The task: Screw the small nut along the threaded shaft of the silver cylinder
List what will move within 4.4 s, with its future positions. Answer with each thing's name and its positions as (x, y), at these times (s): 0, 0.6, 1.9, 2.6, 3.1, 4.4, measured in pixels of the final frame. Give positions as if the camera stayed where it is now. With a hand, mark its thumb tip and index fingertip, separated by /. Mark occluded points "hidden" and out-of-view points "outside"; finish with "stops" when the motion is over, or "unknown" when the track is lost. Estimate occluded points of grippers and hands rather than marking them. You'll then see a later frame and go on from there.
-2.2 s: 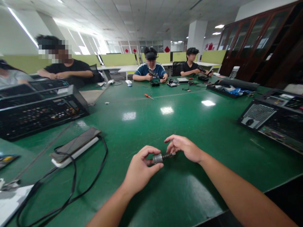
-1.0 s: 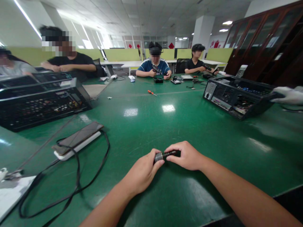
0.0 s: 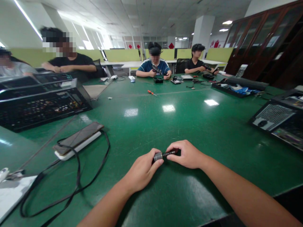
small nut: (166, 154) (167, 154) (169, 153) (171, 152) (171, 151) (173, 151)
right hand: (168, 158)/(166, 156) (169, 157)/(167, 156) (170, 156)/(167, 155) (171, 156)/(169, 154) (172, 154)/(170, 153) (175, 154)/(173, 153)

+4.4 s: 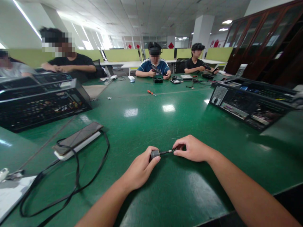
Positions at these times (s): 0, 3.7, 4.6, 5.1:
small nut: (172, 151) hidden (166, 152) (165, 153)
right hand: (174, 154)/(173, 152) (163, 206)/(144, 158) (166, 160)/(164, 152) (166, 158)/(164, 155)

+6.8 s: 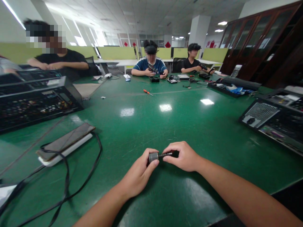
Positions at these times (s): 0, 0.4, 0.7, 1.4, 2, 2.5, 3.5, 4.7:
small nut: (163, 154) (164, 154) (164, 154) (165, 153) (166, 152) (166, 152) (167, 151) (169, 150)
right hand: (163, 159)/(162, 157) (164, 158)/(163, 157) (164, 158)/(163, 157) (165, 157)/(164, 156) (166, 156)/(164, 155) (166, 156)/(165, 155) (166, 155)/(165, 154) (168, 154)/(167, 152)

